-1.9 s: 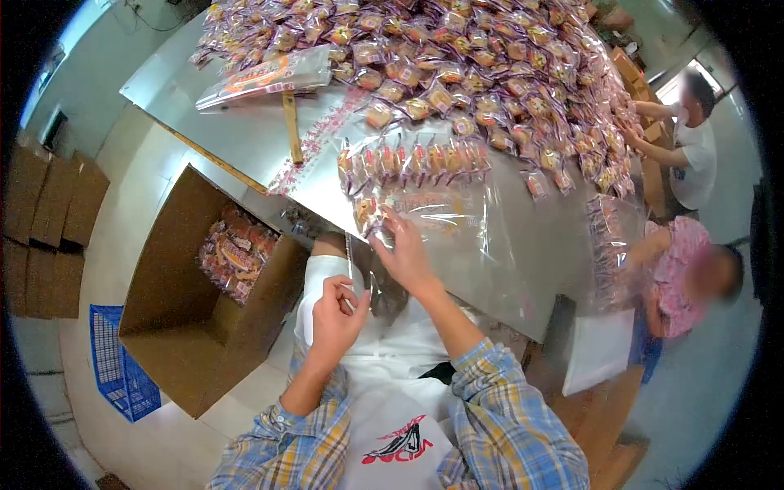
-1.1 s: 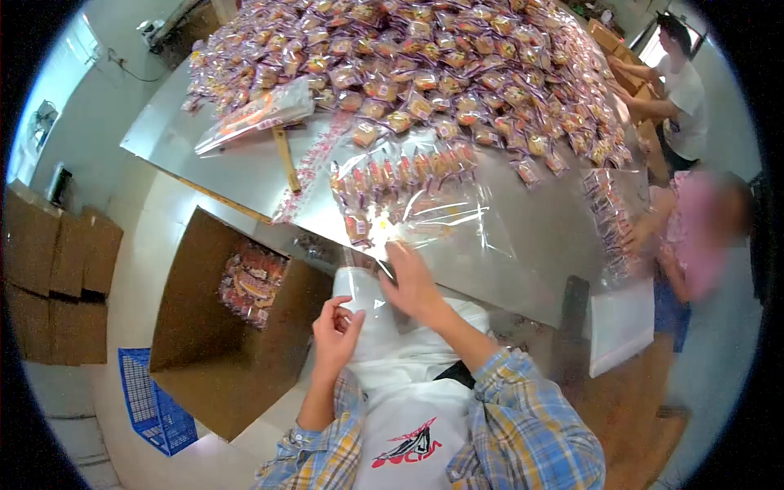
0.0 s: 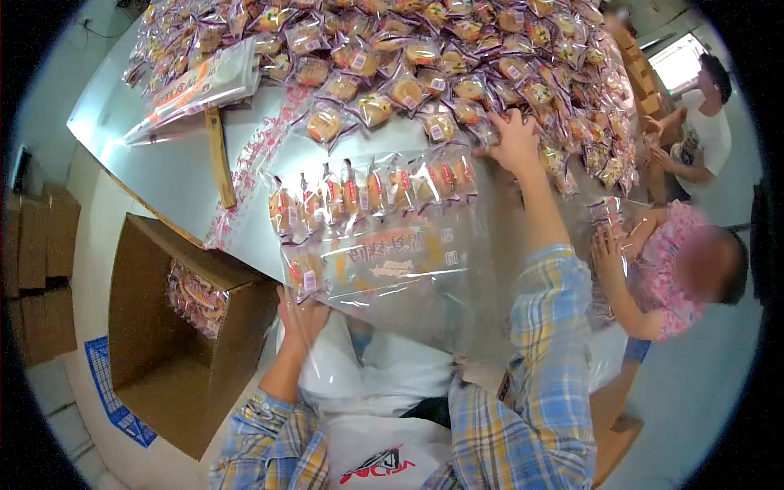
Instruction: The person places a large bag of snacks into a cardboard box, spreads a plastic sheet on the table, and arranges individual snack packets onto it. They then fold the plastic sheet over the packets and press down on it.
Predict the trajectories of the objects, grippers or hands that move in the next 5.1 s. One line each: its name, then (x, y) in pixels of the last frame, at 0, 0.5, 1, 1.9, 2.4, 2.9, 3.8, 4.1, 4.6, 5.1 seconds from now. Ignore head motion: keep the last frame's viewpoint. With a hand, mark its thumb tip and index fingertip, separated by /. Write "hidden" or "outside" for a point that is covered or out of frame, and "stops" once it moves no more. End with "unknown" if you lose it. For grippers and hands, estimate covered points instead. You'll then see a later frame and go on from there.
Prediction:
bunch of purple-edged snack packets: (521, 122) (531, 94) (547, 286) (474, 408) (390, 401) (392, 409) (396, 428) (401, 427) (422, 423) (379, 415)
left hand: (327, 296)/(317, 275) (328, 299)/(311, 274) (291, 384)/(280, 384) (395, 415)/(343, 359) (400, 420)/(348, 380) (372, 425)/(333, 376) (419, 456)/(362, 408) (416, 458)/(376, 414) (437, 461)/(405, 421) (401, 438)/(338, 396)
right hand: (480, 151)/(491, 115) (529, 124)/(535, 110) (546, 329)/(541, 287) (478, 424)/(474, 374) (403, 425)/(414, 403) (421, 409)/(428, 408) (423, 476)/(419, 398) (452, 443)/(428, 391) (465, 423)/(452, 385) (472, 393)/(437, 375)

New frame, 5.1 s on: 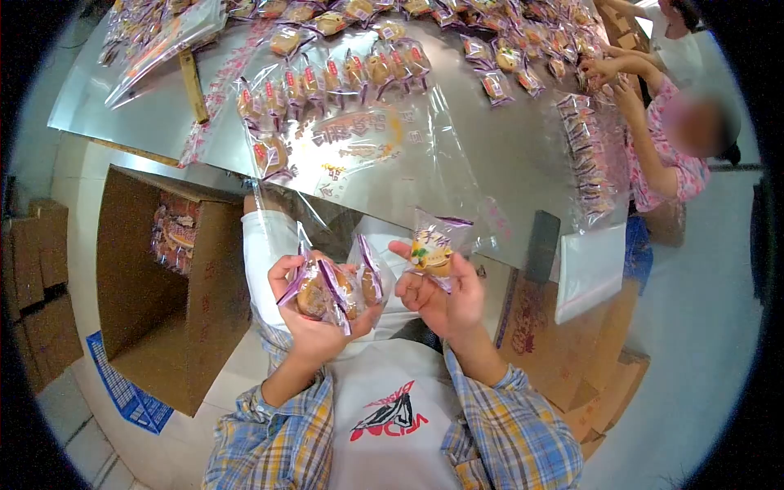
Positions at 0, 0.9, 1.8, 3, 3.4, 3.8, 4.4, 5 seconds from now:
large clear printed plastic bag: (355, 142) (355, 142) (355, 142) (345, 146) (341, 141) (343, 142) (330, 143) (338, 137)
bunch of purple-edged snack packets: (349, 284) (373, 287) (389, 283) (374, 239) (383, 238) (382, 214) (396, 187) (328, 142)
left hand: (377, 313)/(300, 259) (385, 321)/(342, 273) (380, 325)/(356, 284) (286, 216)/(301, 209) (321, 204)/(334, 179) (344, 188)/(346, 172) (336, 202)/(335, 194) (314, 182)/(284, 175)
right hand: (453, 250)/(410, 236) (366, 344)/(374, 298) (370, 328)/(400, 265) (374, 291)/(367, 214) (391, 293)/(380, 206) (361, 265)/(382, 181) (362, 216)/(411, 158) (304, 165)/(360, 116)

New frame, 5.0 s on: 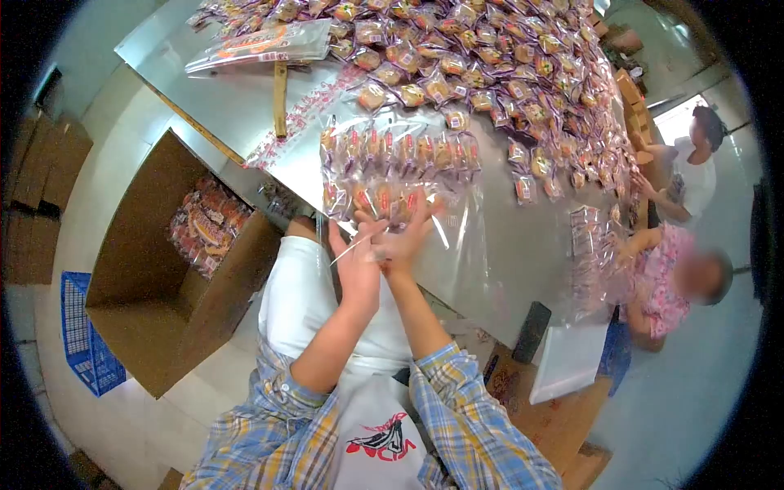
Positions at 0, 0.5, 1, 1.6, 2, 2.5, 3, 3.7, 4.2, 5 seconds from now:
bunch of purple-edged snack packets: (392, 202) (392, 202) (385, 192) (389, 191) (387, 191) (382, 189) (386, 191) stops
left hand: (376, 231)/(344, 215) (339, 198)/(329, 204) (358, 212)/(338, 203) (372, 220)/(376, 193) (374, 208)/(379, 175) (356, 208)/(351, 179) (371, 214)/(379, 174) (374, 226)/(348, 205) (361, 213)/(326, 197) (378, 222)/(347, 196)
right hand: (366, 214)/(423, 189) (363, 227)/(413, 185) (376, 217)/(410, 185) (392, 211)/(410, 189) (381, 218)/(414, 189) (394, 215)/(409, 186) stops

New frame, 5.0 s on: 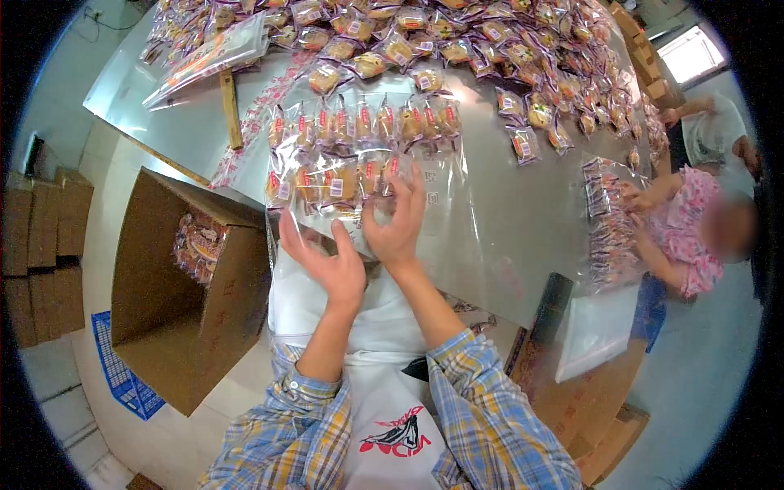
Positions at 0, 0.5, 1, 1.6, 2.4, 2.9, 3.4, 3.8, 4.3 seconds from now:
left hand: (341, 221)/(299, 202) (337, 217)/(297, 196) (340, 209)/(308, 191) (321, 203)/(310, 194) (322, 213)/(277, 215) (343, 209)/(331, 195) (330, 217)/(324, 188) (371, 217)/(373, 184) (380, 210)/(380, 177)
right hand: (368, 202)/(383, 171) (352, 205)/(375, 175) (361, 208)/(377, 177) (365, 208)/(373, 177) (354, 212)/(378, 169) (379, 202)/(393, 170) (373, 212)/(392, 172) (390, 325)/(386, 324) (489, 128)/(516, 101)

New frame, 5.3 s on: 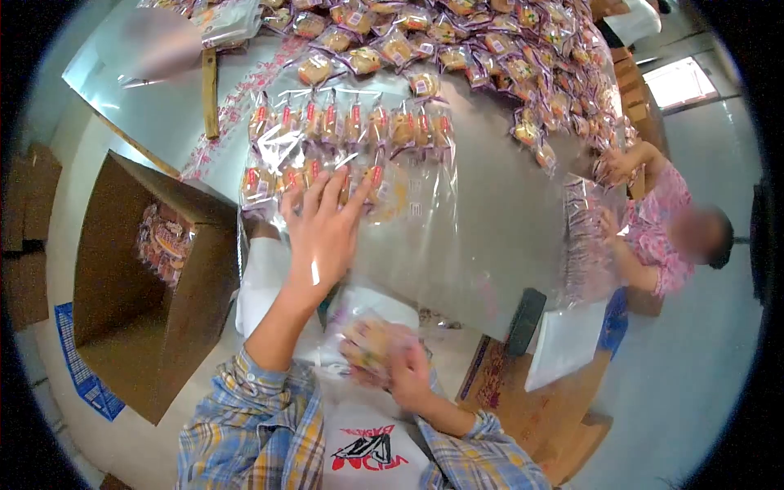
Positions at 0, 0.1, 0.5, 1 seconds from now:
pair of purple-edged snack packets: (370, 345) (354, 326) (384, 283) (392, 232)
right hand: (384, 346)/(375, 328) (374, 327)/(359, 316) (389, 294)/(399, 277) (390, 241)/(408, 219)

